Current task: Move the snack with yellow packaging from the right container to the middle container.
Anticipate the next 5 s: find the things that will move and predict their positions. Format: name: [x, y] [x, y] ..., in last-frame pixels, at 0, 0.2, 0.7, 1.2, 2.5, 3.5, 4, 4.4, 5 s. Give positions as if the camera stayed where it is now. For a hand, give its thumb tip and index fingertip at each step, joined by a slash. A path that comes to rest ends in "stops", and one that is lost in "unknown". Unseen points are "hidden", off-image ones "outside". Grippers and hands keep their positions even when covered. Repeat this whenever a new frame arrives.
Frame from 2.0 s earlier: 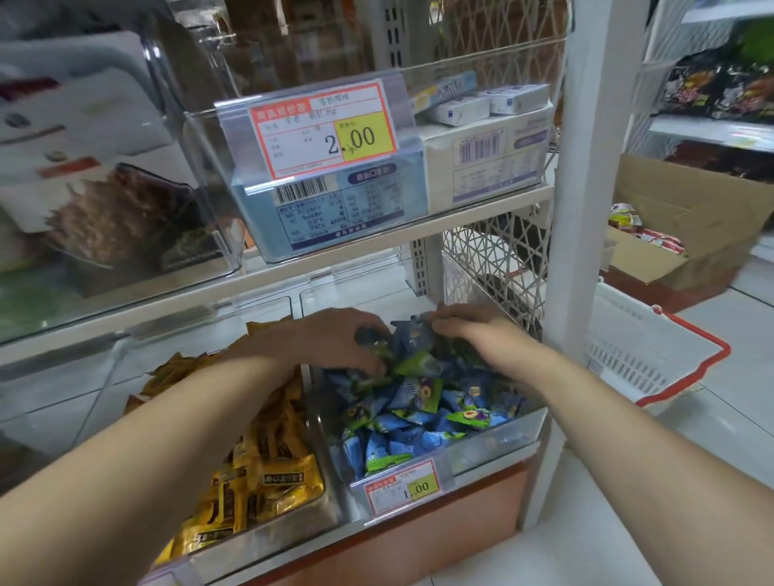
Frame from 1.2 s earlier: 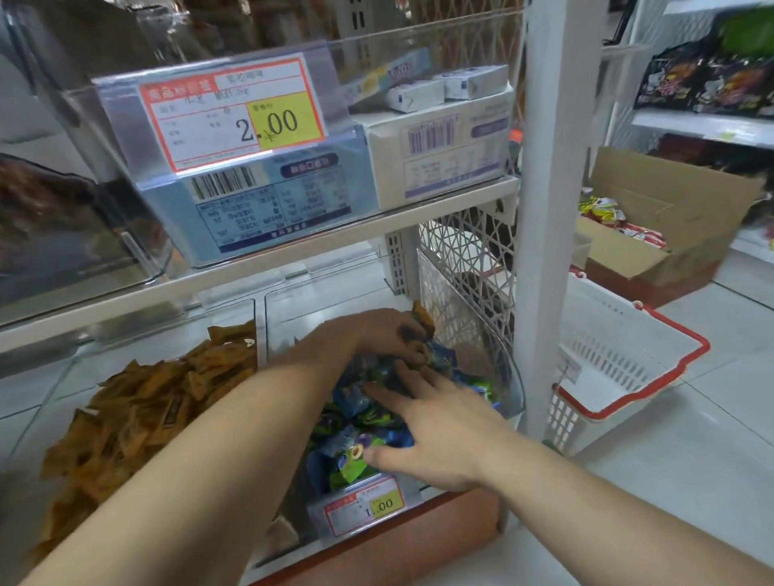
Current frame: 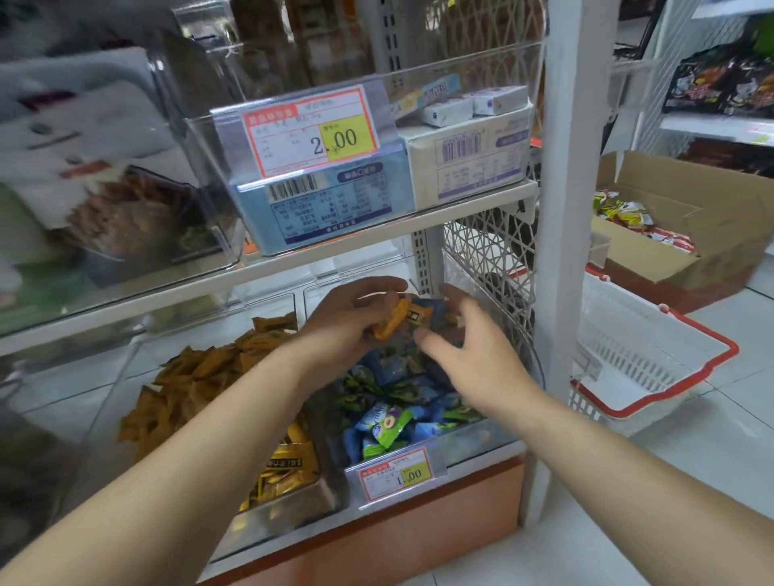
yellow snack packet: [400, 318] [392, 320] [375, 344] [251, 348] hidden hidden hidden hidden hidden
bunch of blue and green snack packets: [402, 396] [402, 396] [402, 396] [377, 388] [392, 382] [398, 389] [399, 388] [398, 386] [404, 387]
left hand: [394, 294]/[409, 288] [379, 300]/[394, 291] [374, 318]/[375, 306] [290, 344]/[272, 333] [406, 302]/[409, 304] [414, 338]/[421, 331] [418, 335]/[397, 338] [396, 340]/[399, 345] [450, 326]/[418, 337]
right hand: [411, 332]/[429, 295] [409, 328]/[415, 322] [388, 339]/[388, 314] [381, 370]/[388, 338] [423, 369]/[425, 348] [420, 394]/[416, 374] [430, 390]/[420, 372] [445, 379]/[425, 364] [439, 388]/[425, 374]

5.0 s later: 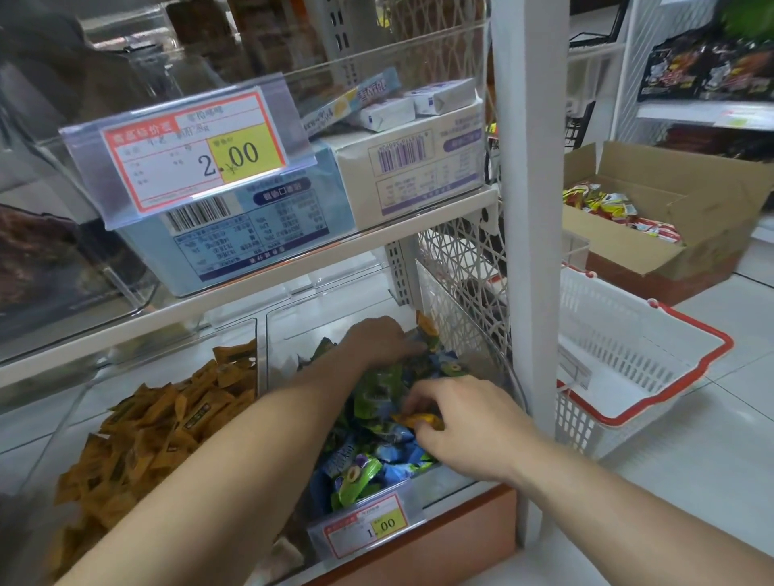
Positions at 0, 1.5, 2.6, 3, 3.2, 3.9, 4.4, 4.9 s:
yellow snack packet: [420, 422] [427, 413] [415, 343] [424, 365] [429, 364] [447, 331] [428, 374] [435, 369]
yellow snack packet: hidden hidden [394, 376] [424, 407] [428, 405] [419, 368] hidden hidden
left hand: [428, 342]/[395, 356] [401, 361]/[389, 377] [390, 376]/[393, 350] [382, 325]/[386, 321] [401, 358]/[395, 352] [403, 337]/[411, 319] [418, 315]/[414, 306] [436, 338]/[428, 328]
right hand: [413, 420]/[398, 403] [422, 417]/[406, 397] [395, 351]/[391, 351] [411, 374]/[414, 375] [414, 372]/[414, 377] [425, 324]/[421, 337] [407, 377]/[420, 382] [413, 371]/[420, 376]

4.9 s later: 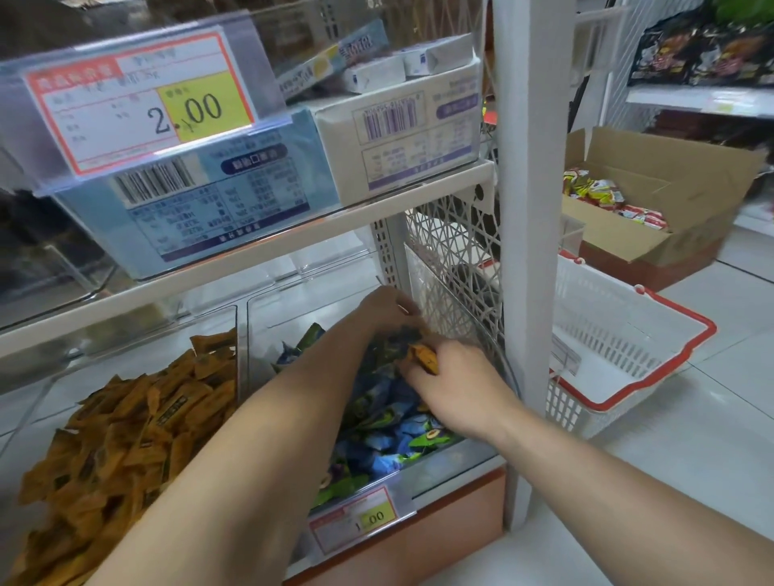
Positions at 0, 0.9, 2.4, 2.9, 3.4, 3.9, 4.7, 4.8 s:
yellow snack packet: [424, 358] [231, 364] hidden hidden hidden hidden hidden hidden
bunch of blue and green snack packets: [385, 411] [385, 411] [367, 386] [365, 404] [371, 392] [370, 389] [373, 369] [369, 374]
left hand: [425, 325]/[417, 315] [145, 402]/[143, 393] [263, 438]/[263, 376] [257, 442]/[264, 373] stops
right hand: [402, 359]/[409, 365] [183, 389]/[216, 390] [299, 496]/[283, 433] [320, 362]/[323, 334] [338, 404]/[336, 370] [361, 376]/[366, 346] [310, 433]/[309, 385] [315, 419]/[314, 392]

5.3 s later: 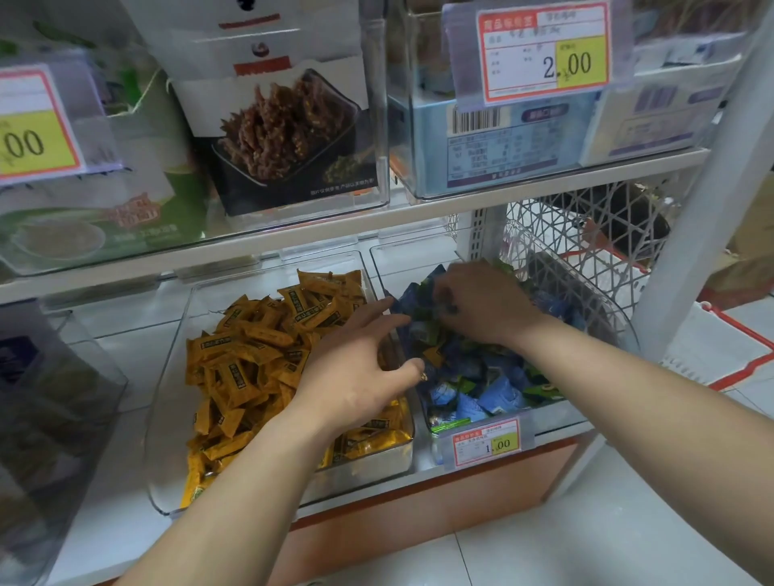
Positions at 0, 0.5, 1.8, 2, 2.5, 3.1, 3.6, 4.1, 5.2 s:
yellow snack packet: [433, 356] [428, 322] hidden hidden hidden hidden hidden hidden hidden
bunch of blue and green snack packets: [481, 356] [485, 361] [491, 341] [490, 340] [501, 373] [521, 337] [495, 329] [499, 339] [487, 331]
left hand: [426, 360]/[417, 311] [428, 351]/[408, 299] [422, 353]/[405, 309] [423, 352]/[405, 309] [435, 307]/[436, 292] [500, 324]/[481, 290] [498, 310]/[436, 321] [495, 284]/[497, 299] [491, 335]/[422, 304]
right hand: [440, 313]/[438, 301] [438, 299]/[438, 301] [431, 339]/[418, 334] [430, 338]/[421, 330] [442, 299]/[442, 292] [537, 324]/[543, 307] [507, 309]/[515, 295] [508, 288]/[493, 301] [486, 342]/[482, 331]

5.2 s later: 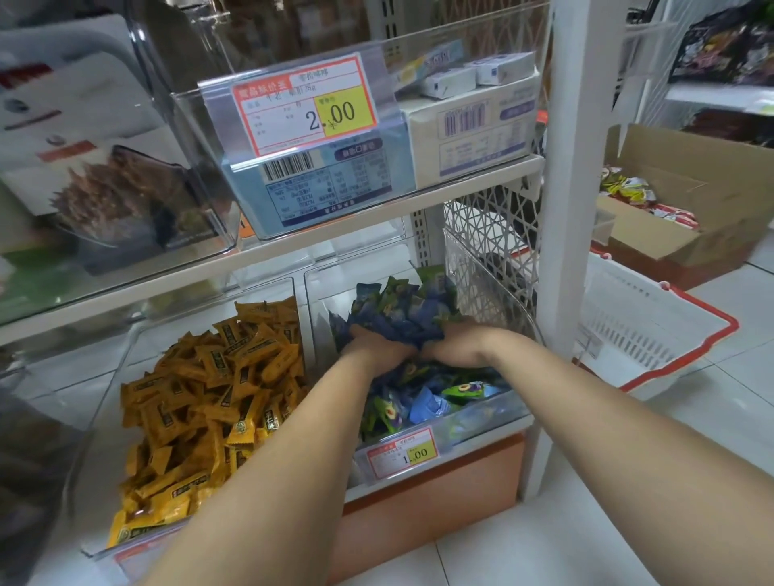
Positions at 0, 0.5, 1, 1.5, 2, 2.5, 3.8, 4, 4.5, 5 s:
yellow snack packet: hidden hidden hidden hidden hidden [368, 368] [232, 354] hidden hidden hidden
bunch of blue and green snack packets: [417, 341] [414, 345] [405, 353] [394, 348] [400, 349] [415, 353] [391, 354] [410, 354] [407, 338] [417, 350]
left hand: [421, 345]/[360, 321] [405, 299]/[411, 310] [379, 296]/[384, 295] [337, 362]/[320, 311] [329, 367]/[324, 315] [329, 367]/[319, 312] [246, 351]/[235, 332] [353, 346]/[347, 322] [452, 377]/[427, 379] [394, 307]/[417, 328]
right hand: [415, 352]/[419, 340] [427, 335]/[422, 312] [397, 347]/[384, 323] [368, 399]/[375, 364] [360, 396]/[361, 366] [396, 321]/[404, 274] [441, 341]/[446, 312] [447, 357]/[460, 335] [447, 372]/[447, 376] [435, 318]/[427, 328]

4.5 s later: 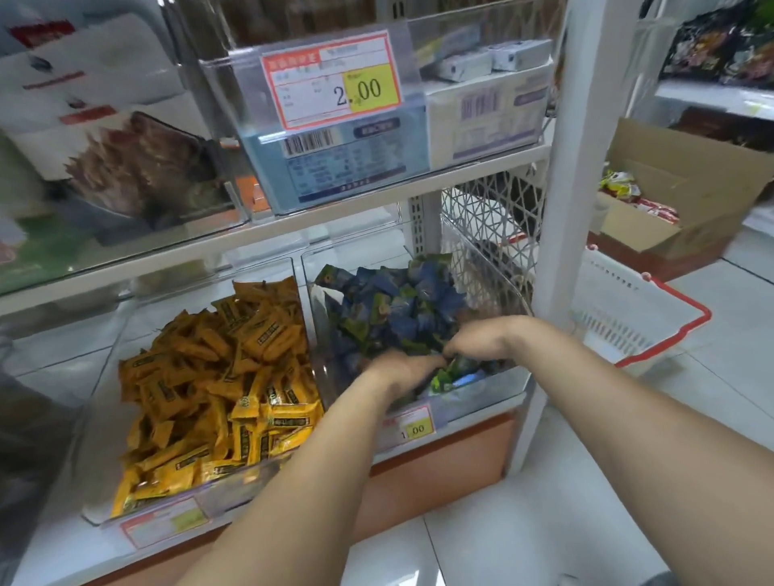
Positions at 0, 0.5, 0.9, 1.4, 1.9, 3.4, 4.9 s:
bunch of blue and green snack packets: [405, 320] [415, 332] [411, 332] [410, 337] [407, 333] [406, 347] [414, 329]
left hand: [449, 357]/[423, 360] [396, 289]/[416, 310] [384, 276]/[387, 287] [451, 304]/[431, 262] [394, 376]/[405, 343] [435, 288]/[428, 308] [377, 230]/[388, 242]
right hand: [444, 353]/[444, 357] [435, 301]/[426, 310] [453, 272]/[435, 281] [423, 372]/[437, 374] [443, 365]/[448, 328] [420, 359]/[425, 326] [443, 252]/[420, 269]

